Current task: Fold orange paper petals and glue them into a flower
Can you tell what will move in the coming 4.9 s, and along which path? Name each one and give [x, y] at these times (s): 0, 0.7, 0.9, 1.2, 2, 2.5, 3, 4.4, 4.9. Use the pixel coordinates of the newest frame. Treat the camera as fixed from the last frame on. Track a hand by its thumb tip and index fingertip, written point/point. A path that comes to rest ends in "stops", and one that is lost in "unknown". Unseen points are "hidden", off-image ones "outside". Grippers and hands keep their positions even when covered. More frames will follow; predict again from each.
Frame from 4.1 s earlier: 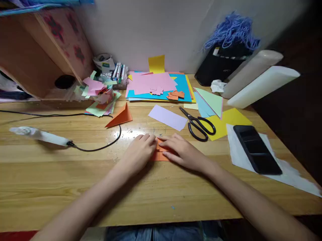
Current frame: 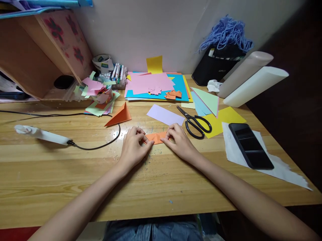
orange paper petal: [156, 139] [156, 140] [156, 139] [159, 138] [160, 142] [158, 148] [159, 151] [154, 134] [153, 138]
left hand: [152, 141]/[148, 144] [151, 142]/[159, 136] [148, 142]/[158, 136] [145, 144]/[158, 136] [156, 144]/[160, 144] [155, 142]/[159, 144] [158, 144]/[160, 146] [147, 133]/[154, 127] [148, 130]/[148, 135]
right hand: [163, 138]/[168, 141] [162, 145]/[159, 145] [166, 143]/[166, 147] [173, 140]/[172, 145] [168, 141]/[164, 141] [166, 142]/[160, 141] [164, 143]/[162, 146] [157, 125]/[158, 129] [153, 132]/[153, 132]

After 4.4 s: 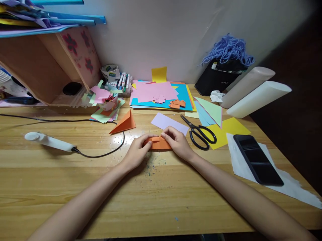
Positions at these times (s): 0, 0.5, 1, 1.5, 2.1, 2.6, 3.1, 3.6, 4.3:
orange paper petal: [159, 143] [158, 147] [158, 148] [160, 152] [156, 146] [157, 147] [157, 150] stops
left hand: [152, 142]/[159, 136] [154, 139]/[153, 144] [159, 143]/[155, 146] [159, 147]/[157, 150] [155, 141]/[153, 143] [155, 140]/[153, 142] [156, 144]/[155, 145] stops
right hand: [163, 134]/[163, 138] [158, 142]/[158, 141] [159, 142]/[160, 144] [159, 145]/[161, 145] [159, 142]/[159, 142] [163, 136]/[161, 140] [160, 144]/[159, 144] [160, 144]/[160, 145] [163, 144]/[161, 146]

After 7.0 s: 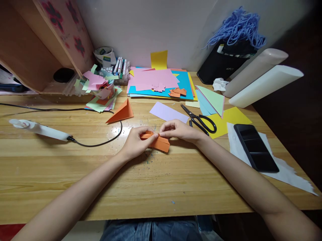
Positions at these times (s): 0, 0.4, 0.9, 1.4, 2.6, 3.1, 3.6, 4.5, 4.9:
orange paper petal: [158, 142] [157, 143] [157, 139] [157, 133] [155, 145] [155, 145] [154, 145] [153, 144] [156, 141]
left hand: [158, 135]/[155, 139] [158, 137]/[156, 139] [156, 132]/[156, 133] [153, 128]/[153, 131] [154, 138]/[152, 141] [154, 138]/[152, 141] [153, 136]/[151, 140] [154, 136]/[150, 141] [155, 134]/[153, 137]
right hand: [161, 136]/[161, 137] [159, 137]/[160, 136] [159, 131]/[160, 131] [157, 129]/[158, 130] [156, 138]/[156, 140] [156, 138]/[157, 140] [156, 139]/[157, 140] [155, 138]/[157, 140] [156, 135]/[159, 137]

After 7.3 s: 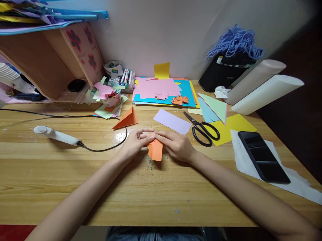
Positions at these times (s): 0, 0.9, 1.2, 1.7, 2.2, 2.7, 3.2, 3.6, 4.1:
orange paper petal: [155, 149] [154, 144] [156, 149] [155, 150] [154, 150] [154, 151] [156, 154] [159, 143] [153, 130]
left hand: [155, 137]/[154, 132] [156, 139]/[152, 130] [159, 143]/[155, 136] [158, 144]/[155, 136] [158, 143]/[154, 133] [158, 144]/[155, 133] [160, 147]/[159, 137] [157, 139]/[157, 131] [153, 132]/[149, 133]
right hand: [164, 142]/[153, 136] [162, 134]/[162, 140] [162, 140]/[160, 144] [161, 142]/[160, 145] [160, 142]/[167, 147] [160, 142]/[161, 143] [158, 144]/[162, 147] [160, 136]/[163, 138] [161, 136]/[162, 134]

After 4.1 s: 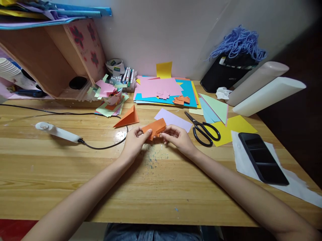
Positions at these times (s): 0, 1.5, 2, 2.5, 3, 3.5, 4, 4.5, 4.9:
orange paper petal: [154, 129] [158, 140] [156, 137] [157, 142] [157, 144] [156, 145] [155, 144] [118, 147] [50, 162]
left hand: [154, 131]/[150, 132] [161, 137]/[162, 143] [158, 136]/[160, 141] [159, 140]/[155, 148] [161, 143]/[155, 150] [163, 146]/[161, 150] [160, 147]/[159, 148] [115, 155]/[114, 136] [31, 167]/[43, 155]
right hand: [162, 135]/[163, 134] [165, 138]/[157, 131] [163, 135]/[160, 134] [161, 139]/[162, 141] [161, 140]/[165, 143] [161, 140]/[164, 142] [161, 138]/[165, 146] [121, 150]/[129, 153] [69, 148]/[72, 148]

